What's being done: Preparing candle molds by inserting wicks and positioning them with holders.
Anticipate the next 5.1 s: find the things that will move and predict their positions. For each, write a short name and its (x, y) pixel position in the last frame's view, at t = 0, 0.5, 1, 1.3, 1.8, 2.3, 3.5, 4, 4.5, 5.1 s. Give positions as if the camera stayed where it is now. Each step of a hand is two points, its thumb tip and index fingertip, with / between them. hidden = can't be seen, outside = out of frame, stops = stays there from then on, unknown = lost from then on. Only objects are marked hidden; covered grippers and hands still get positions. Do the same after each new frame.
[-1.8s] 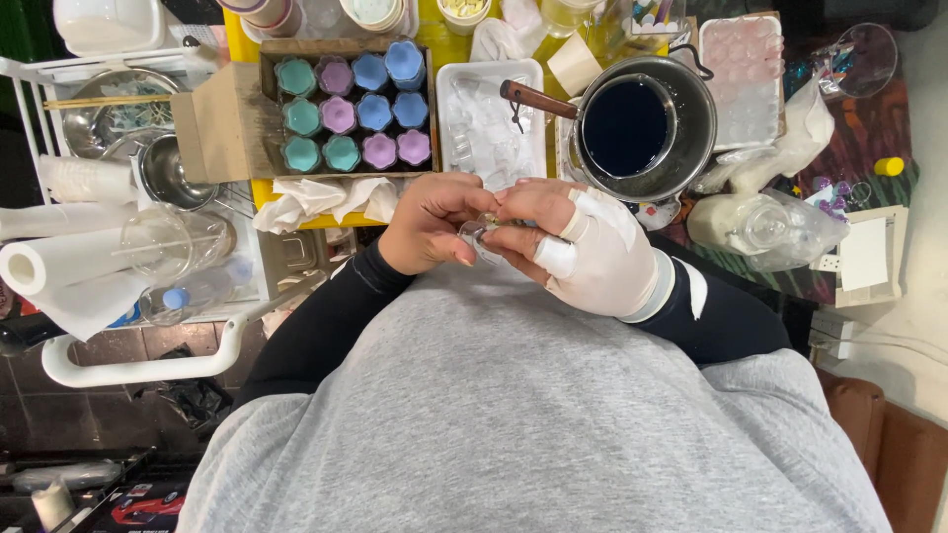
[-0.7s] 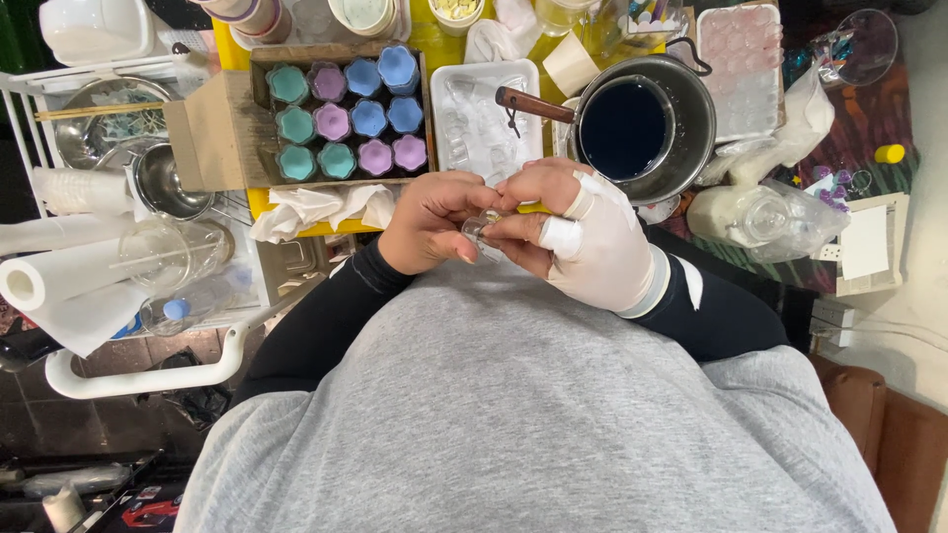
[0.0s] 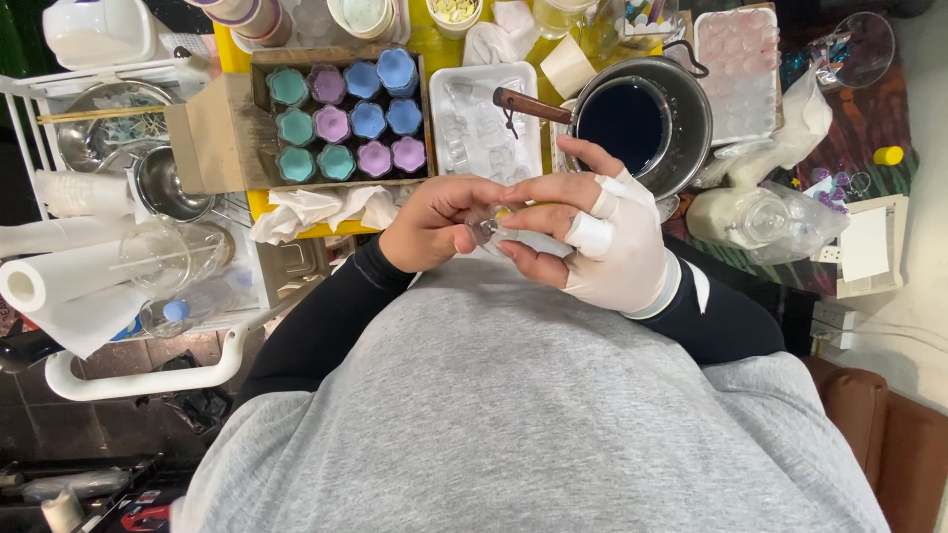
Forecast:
clear plastic tealight mold: (486, 227) (487, 225) (490, 225) (503, 210) (499, 211) (491, 211) (550, 185) (582, 218) (578, 226) (523, 188)
left hand: (461, 244)/(514, 199) (463, 241)/(516, 200) (469, 251)/(513, 203) (486, 247)/(520, 186) (483, 241)/(517, 184) (473, 238)/(509, 186) (454, 176)/(455, 151) (497, 197)/(495, 176) (504, 185)/(502, 182) (452, 178)/(446, 169)
right hand: (503, 248)/(511, 226) (506, 240)/(504, 232) (506, 250)/(512, 226) (514, 220)/(518, 214) (505, 227)/(510, 219) (505, 230)/(505, 216) (543, 226)/(573, 178) (577, 247)/(601, 205) (576, 258)/(588, 216) (514, 206)/(514, 180)

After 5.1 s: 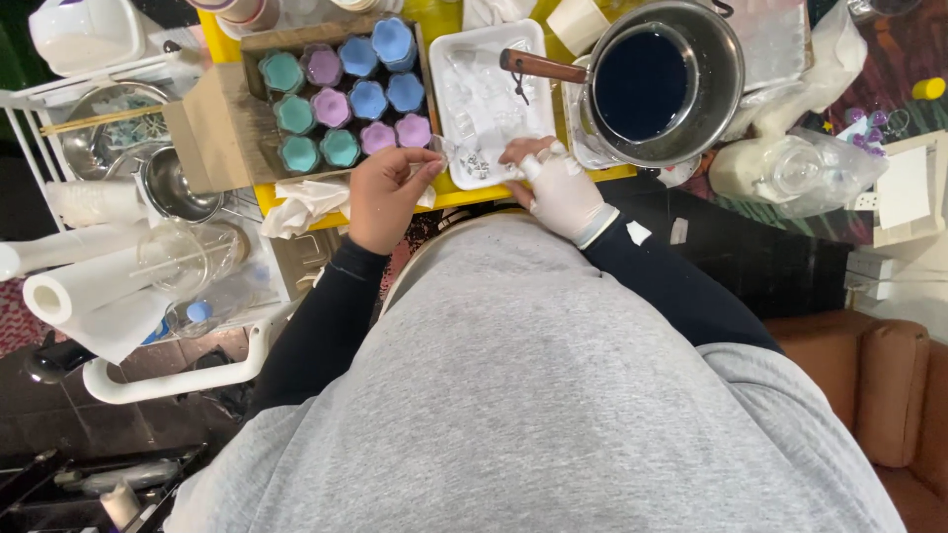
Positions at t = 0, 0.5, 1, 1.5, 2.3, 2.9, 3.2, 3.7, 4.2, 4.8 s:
clear heart-shaped plastic mold: hidden hidden hidden (432, 129) (459, 148) (442, 151) (446, 197) (455, 229) (463, 238) (481, 223)
small yellow adhesive wick sticker: hidden hidden hidden hidden (455, 169) (488, 194) (491, 192) (484, 201) (490, 206) (488, 180)
left hand: (438, 166)/(432, 157) (443, 180)/(438, 167) (419, 170)/(422, 166) (403, 137)/(423, 136) (432, 145)/(459, 144) (428, 138)/(437, 159) (445, 155)/(433, 192) (473, 191)/(484, 198) (482, 194)/(492, 212) (479, 179)/(490, 193)
right hand: (506, 189)/(504, 163) (503, 174)/(498, 161) (498, 180)/(489, 165) (458, 212)/(448, 197) (471, 190)/(472, 171) (507, 204)/(508, 193) (514, 195)/(507, 189) (510, 201)/(485, 197) (517, 200)/(489, 206) (491, 199)/(496, 186)

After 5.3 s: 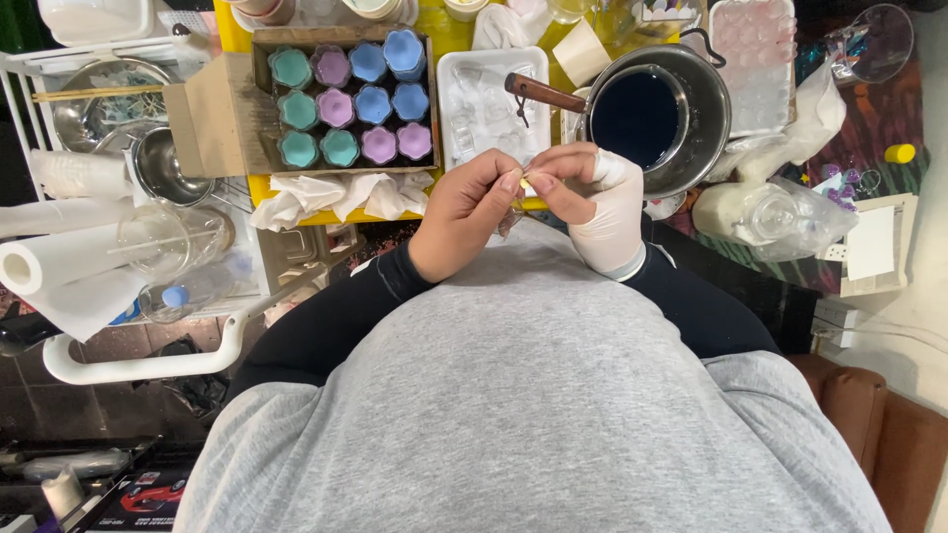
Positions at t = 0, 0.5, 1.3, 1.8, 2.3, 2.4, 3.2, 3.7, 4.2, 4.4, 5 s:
clear heart-shaped plastic mold: (508, 219) (507, 226) (491, 198) (478, 169) (471, 173) (471, 175) (489, 200) (505, 170) (515, 197) (510, 210) (506, 222)
small yellow adhesive wick sticker: (524, 182) (527, 181) (530, 172) (481, 199) (485, 204) (486, 205) (518, 199) (516, 200) (514, 201) (513, 201) (517, 219)
left hand: (513, 180)/(518, 194) (516, 187)/(529, 192) (475, 146)/(502, 180) (449, 118)/(485, 155) (444, 116)/(476, 159) (444, 117)/(478, 161) (448, 130)/(502, 186) (465, 141)/(514, 149) (495, 226)/(527, 175) (486, 237)/(534, 190) (492, 256)/(537, 206)
right hand: (538, 182)/(534, 182) (541, 190)/(541, 181) (554, 190)/(562, 185) (508, 257)/(507, 245) (509, 236)/(518, 232) (520, 231)/(531, 224) (533, 192)/(523, 199) (536, 201)/(533, 197) (538, 212)/(548, 204) (529, 217)/(532, 210) (533, 229)/(520, 218)

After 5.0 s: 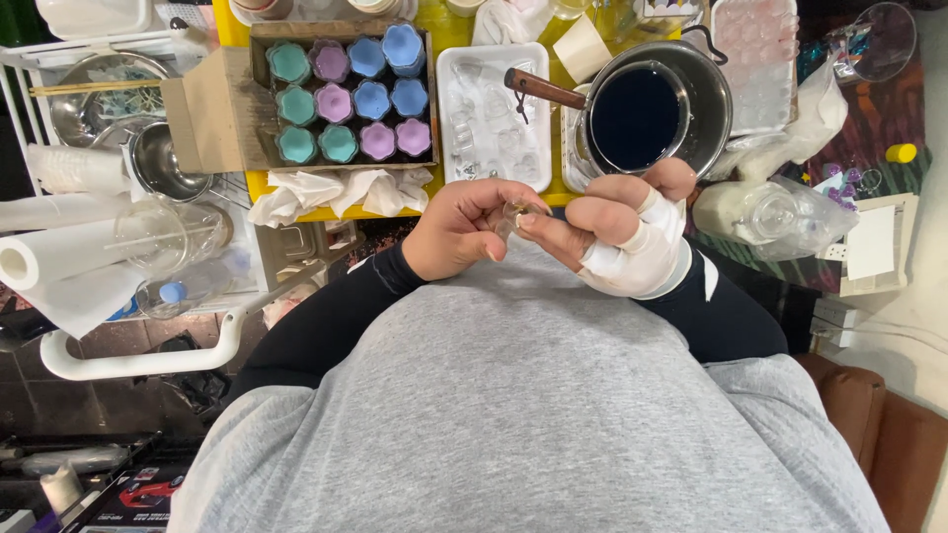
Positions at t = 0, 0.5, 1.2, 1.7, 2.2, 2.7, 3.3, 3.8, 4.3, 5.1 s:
clear heart-shaped plastic mold: (508, 221) (510, 219) (510, 210) (514, 212) (519, 208) (522, 208) (496, 142) (493, 140) (470, 144) (386, 171)
small yellow adhesive wick sticker: (520, 218) (516, 214) (513, 199) (524, 201) (514, 201) (517, 200) hidden hidden hidden hidden
left hand: (494, 255)/(540, 205) (496, 257)/(536, 207) (481, 233)/(537, 188) (490, 230)/(538, 195) (511, 221)/(540, 189) (514, 218)/(541, 188) (462, 116)/(526, 140) (453, 124)/(521, 144) (433, 120)/(496, 148) (347, 147)/(405, 178)
right hand: (536, 228)/(523, 217) (534, 226)/(522, 213) (527, 243)/(531, 213) (527, 233)/(530, 205) (535, 214)/(541, 203) (532, 213)/(540, 202) (513, 230)/(522, 216) (501, 214)/(489, 200) (526, 204)/(535, 197) (475, 166)/(485, 154)

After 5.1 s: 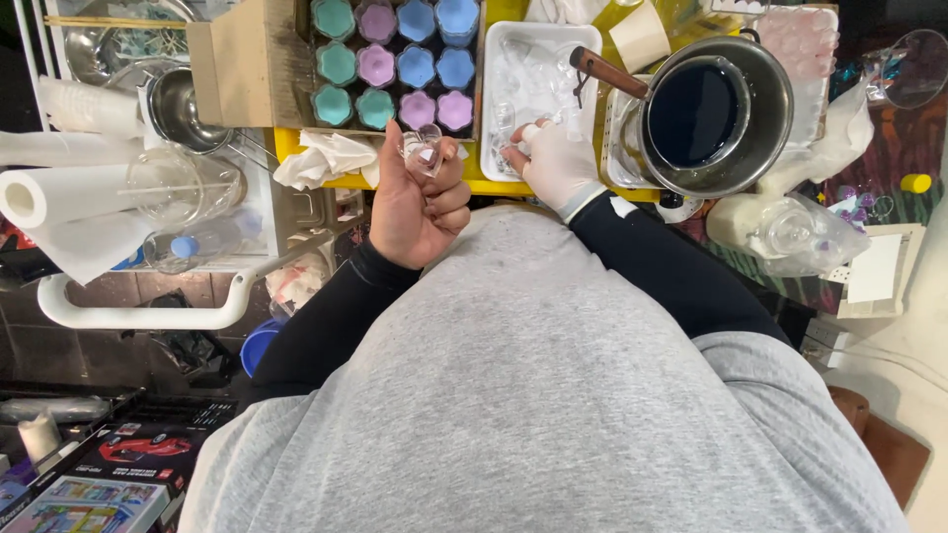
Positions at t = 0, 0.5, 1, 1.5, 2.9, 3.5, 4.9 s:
clear heart-shaped plastic mold: (422, 150) (426, 147) (442, 144) (516, 175) (527, 199) (528, 198) (529, 184)
small metal wick holder: hidden hidden (509, 158) (551, 178) (535, 198) (536, 198) (526, 184)
left hand: (385, 121)/(441, 159) (390, 117)/(447, 156) (406, 113)/(462, 156) (484, 139)/(528, 178) (507, 193)/(553, 199) (508, 191)/(555, 196) (518, 185)/(555, 174)
right hand: (505, 155)/(516, 144) (510, 144)/(515, 138) (519, 157)/(517, 152) (565, 185)/(572, 178) (537, 221)/(547, 208) (536, 219)/(547, 207) (541, 196)/(545, 190)

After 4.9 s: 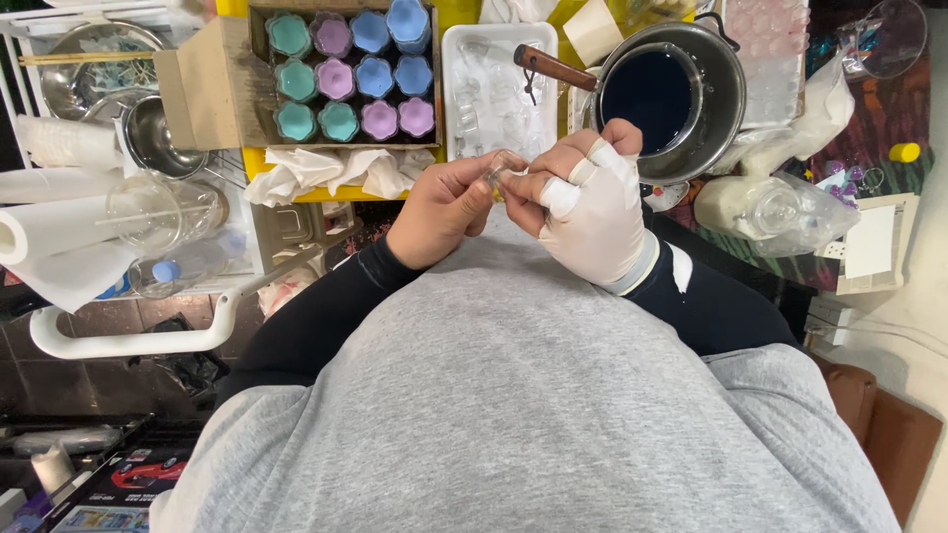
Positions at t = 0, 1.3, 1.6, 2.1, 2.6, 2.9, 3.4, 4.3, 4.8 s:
clear heart-shaped plastic mold: (496, 178) (519, 183) (567, 187) (594, 211) (565, 173) hidden hidden hidden hidden
clear plastic tealight mold: hidden hidden hidden hidden hidden hidden (503, 153) (499, 183) (479, 162)
small metal wick holder: (493, 178) (518, 182) (567, 189) (594, 211) hidden hidden hidden hidden hidden
left hand: (484, 180)/(525, 166) (481, 163)/(508, 200) (517, 164)/(523, 160) (549, 156)/(543, 156) (527, 142)/(524, 134) (495, 154)/(490, 148) (480, 181)/(491, 172) (479, 134)/(498, 199) (455, 107)/(486, 174)
right hand: (508, 189)/(510, 183) (515, 218)/(526, 162) (560, 215)/(578, 160) (588, 238)/(600, 197) (561, 196)/(555, 163) (552, 169)/(539, 136) (525, 157)/(523, 136) (495, 205)/(497, 152) (540, 162)/(542, 153)

